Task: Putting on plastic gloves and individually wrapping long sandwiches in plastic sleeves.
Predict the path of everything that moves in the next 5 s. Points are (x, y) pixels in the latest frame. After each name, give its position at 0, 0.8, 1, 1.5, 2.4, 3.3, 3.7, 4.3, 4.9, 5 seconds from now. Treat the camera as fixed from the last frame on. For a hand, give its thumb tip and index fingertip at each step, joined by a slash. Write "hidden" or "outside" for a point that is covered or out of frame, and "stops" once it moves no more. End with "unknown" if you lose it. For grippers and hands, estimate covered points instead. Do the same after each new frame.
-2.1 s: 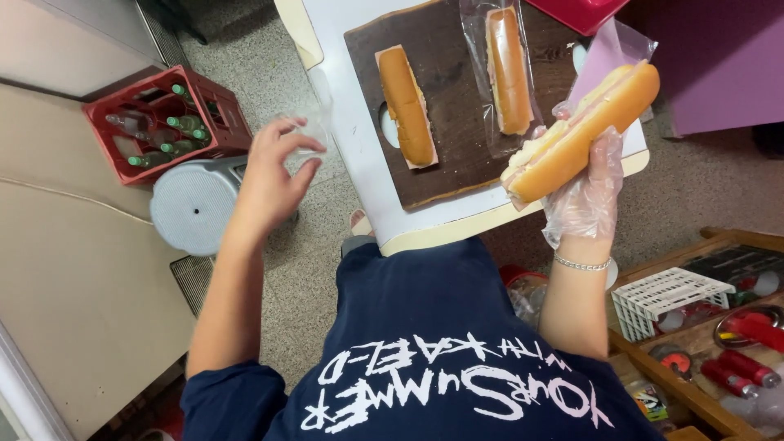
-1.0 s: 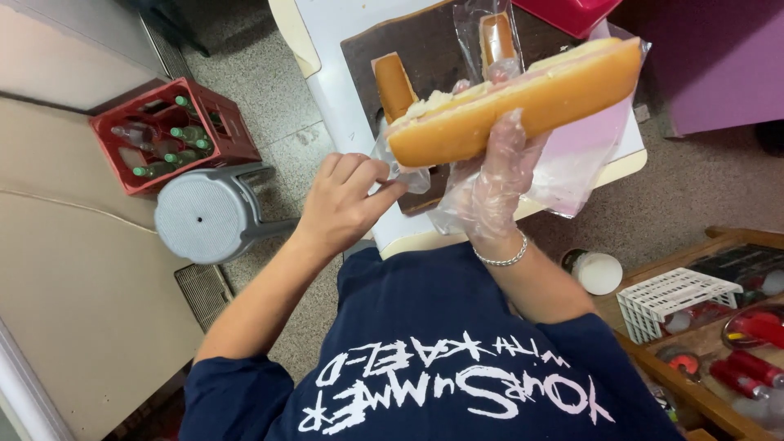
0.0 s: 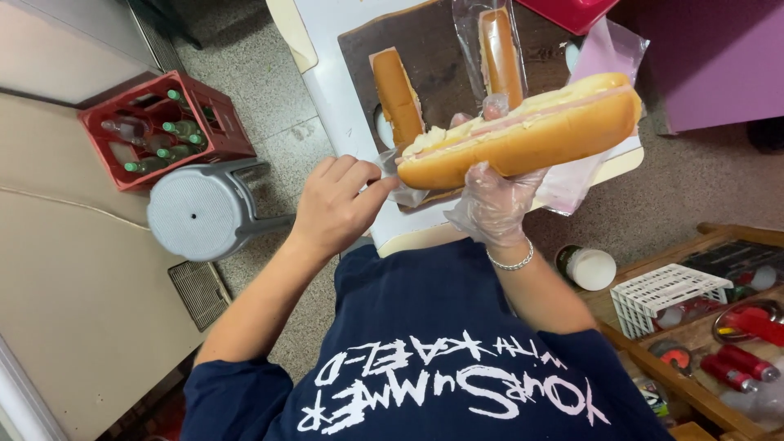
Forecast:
long ham and cheese sandwich: (518, 132) (501, 128) (495, 130) (471, 129) (447, 141) (442, 151) (439, 162) (439, 177) (437, 171) (435, 170)
clear plastic sleeve: (407, 184) (419, 191) (417, 195) (412, 200) (425, 188) (432, 168) (429, 177) (432, 185) (434, 178) (432, 175)
left hand: (385, 172)/(390, 182) (415, 183)/(392, 142) (410, 180)/(414, 170) (423, 210)/(416, 168) (433, 217)/(418, 160) (437, 211)/(424, 157) (439, 210)/(426, 157) (438, 217)/(426, 163) (443, 225)/(413, 142) (436, 209)/(416, 153)
right hand: (459, 158)/(535, 113) (458, 152)/(528, 108) (461, 147)/(522, 102) (453, 145)/(494, 90) (431, 150)/(481, 73) (432, 180)/(465, 97) (431, 204)/(456, 123) (455, 215)/(435, 144) (445, 210)/(434, 147) (447, 204)/(441, 141)

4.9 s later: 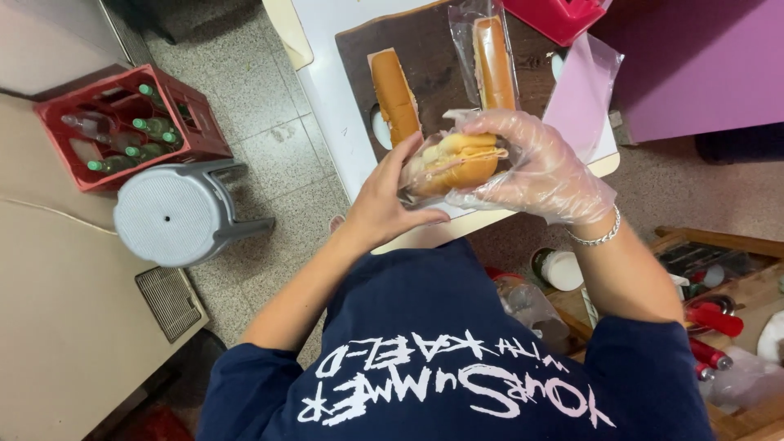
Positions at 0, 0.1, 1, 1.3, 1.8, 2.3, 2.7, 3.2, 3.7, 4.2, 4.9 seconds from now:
long ham and cheese sandwich: (452, 165) (449, 164) (450, 164) (449, 169) (447, 176) (442, 174) (440, 173) (440, 170) (437, 174) (425, 181) (438, 167)
clear plastic sleeve: (448, 172) (445, 169) (445, 170) (446, 174) (443, 179) (439, 178) (438, 176) (438, 173) (434, 175) (427, 178) (436, 171)
left hand: (451, 220)/(423, 138) (442, 205)/(424, 149) (450, 204)/(435, 150) (452, 206)/(434, 151) (450, 206)/(434, 154) (444, 200)/(430, 155) stops
right hand: (464, 202)/(459, 138) (467, 196)/(466, 132) (469, 193)/(453, 131) (478, 194)/(450, 130) (468, 190)/(445, 151) (452, 200)/(437, 145) (463, 185)/(433, 158) (445, 193)/(440, 131) (444, 191)/(439, 142) (432, 171)/(440, 160) (435, 194)/(438, 172)

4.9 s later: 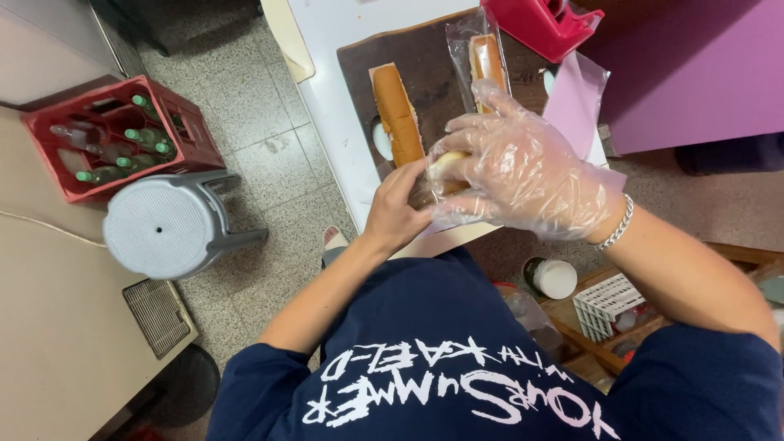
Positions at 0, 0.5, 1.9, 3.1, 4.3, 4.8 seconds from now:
long ham and cheese sandwich: (443, 175) (446, 175) (441, 153) (530, 111) (445, 163) (428, 169)
clear plastic sleeve: (441, 179) (446, 176) (441, 151) (530, 108) (453, 158) (435, 165)
left hand: (450, 202)/(433, 160) (444, 203)/(431, 157) (445, 206)/(436, 181) (404, 190)/(390, 179) (453, 214)/(433, 145) (446, 208)/(425, 156)
right hand: (443, 201)/(445, 179) (472, 180)/(444, 132) (421, 176)/(437, 105) (546, 88)/(540, 78) (495, 176)/(516, 159) (477, 191)/(486, 174)

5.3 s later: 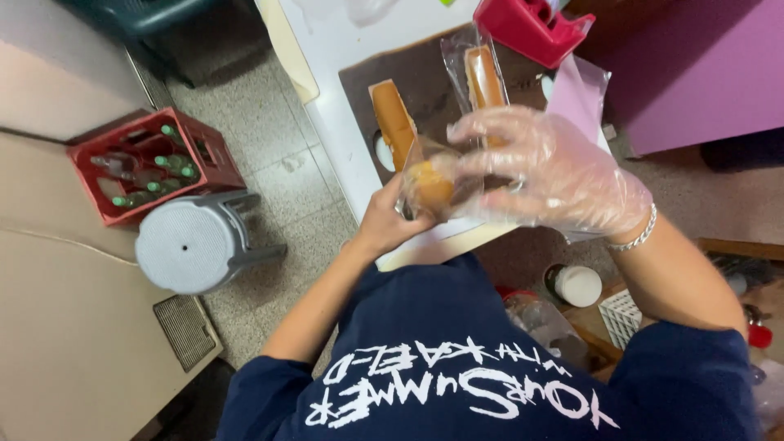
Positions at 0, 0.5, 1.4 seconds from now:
long ham and cheese sandwich: (428, 187) (438, 200) (442, 193)
clear plastic sleeve: (431, 181) (439, 198) (443, 189)
left hand: (436, 220)/(425, 175) (438, 228)/(431, 185) (453, 222)/(435, 176)
right hand: (468, 212)/(462, 177) (456, 220)/(437, 171) (456, 208)/(452, 160)

